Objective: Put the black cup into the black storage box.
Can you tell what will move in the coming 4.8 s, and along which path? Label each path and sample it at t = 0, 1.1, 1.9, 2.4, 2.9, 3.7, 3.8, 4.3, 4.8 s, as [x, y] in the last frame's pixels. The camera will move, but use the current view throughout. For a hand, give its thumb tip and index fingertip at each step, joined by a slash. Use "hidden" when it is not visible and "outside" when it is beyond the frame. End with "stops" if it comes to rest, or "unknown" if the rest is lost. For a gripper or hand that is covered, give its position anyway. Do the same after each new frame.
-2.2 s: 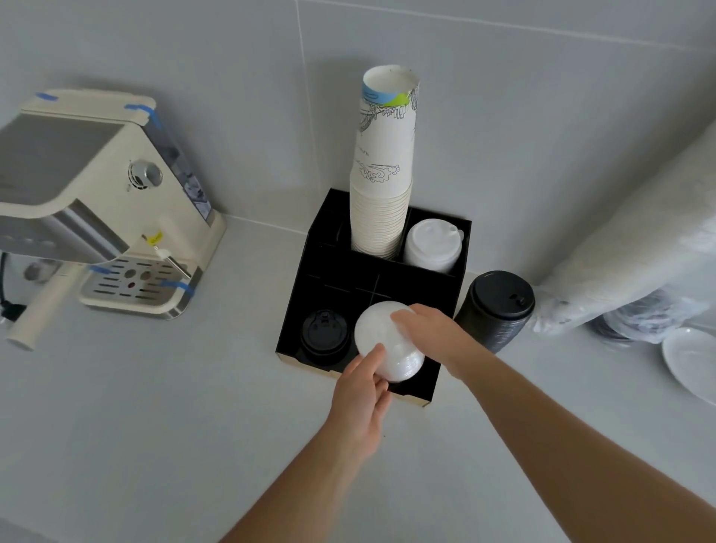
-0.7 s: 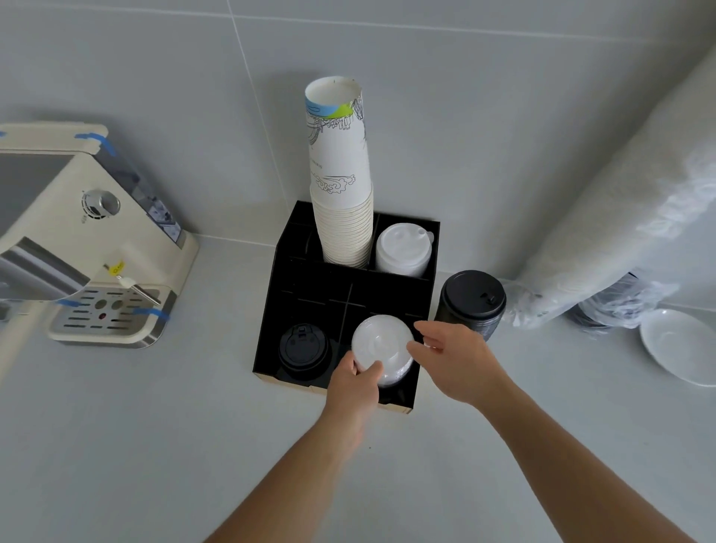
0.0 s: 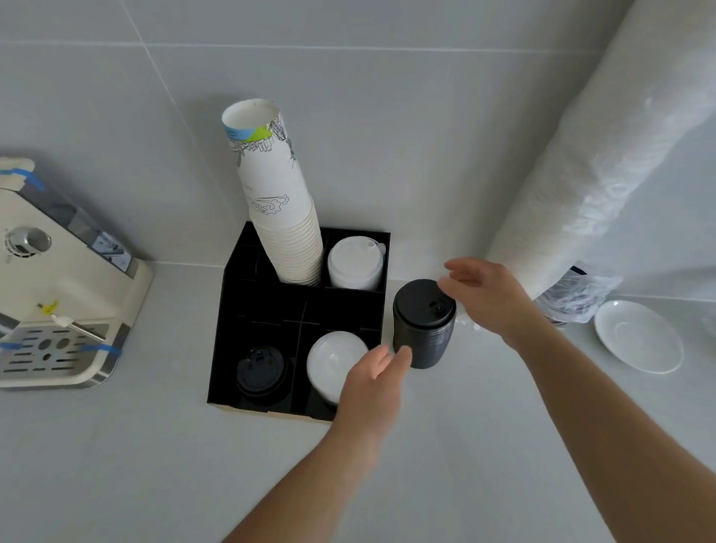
black ribbed lidded cup: [424, 322] [447, 322] [448, 373] [302, 413] [186, 405] [214, 357] [219, 350] [244, 344] [225, 347]
left hand: [410, 346]/[405, 348] [405, 314]/[409, 328] [389, 381]/[410, 389] [255, 426]/[297, 426] [169, 423]/[218, 423] [194, 394]/[235, 397] [194, 386]/[235, 390] [220, 370]/[246, 381] [195, 335]/[215, 331]
right hand: [440, 279]/[440, 265] [464, 309]/[456, 291] [460, 344]/[449, 321] [301, 360]/[305, 345] [181, 371]/[204, 331] [223, 323]/[225, 311] [226, 317]/[228, 305] [234, 321]/[236, 307] [223, 324]/[235, 310]

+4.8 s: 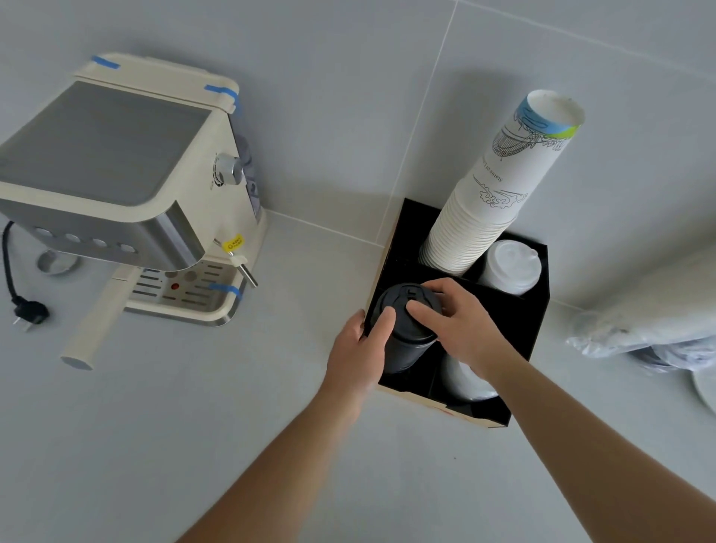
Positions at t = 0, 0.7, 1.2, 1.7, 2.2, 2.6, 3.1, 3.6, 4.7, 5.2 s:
stack of translucent white cup lids: [468, 378] [468, 378] [468, 378] [468, 378] [468, 378] [468, 378] [482, 366] [480, 363] [488, 366] [488, 366]
black ribbed lidded cup: [404, 326] [406, 327] [412, 327] [422, 327] [421, 327] [422, 320] stops
left hand: [389, 309]/[381, 305] [397, 314]/[393, 309] [413, 317]/[404, 323] [399, 298]/[411, 317] [395, 304]/[409, 316] [403, 382]/[412, 397] [488, 381]/[482, 392] [475, 360]/[473, 348] [545, 294]/[523, 286] [506, 283]/[502, 274]
right hand: [408, 303]/[414, 291] [434, 297]/[427, 284] [430, 315]/[431, 298] [438, 318]/[440, 298] [438, 324]/[445, 303] [501, 348]/[509, 319] [497, 390]/[499, 356] [501, 414]/[500, 386] [547, 282]/[546, 248] [518, 281]/[524, 243]

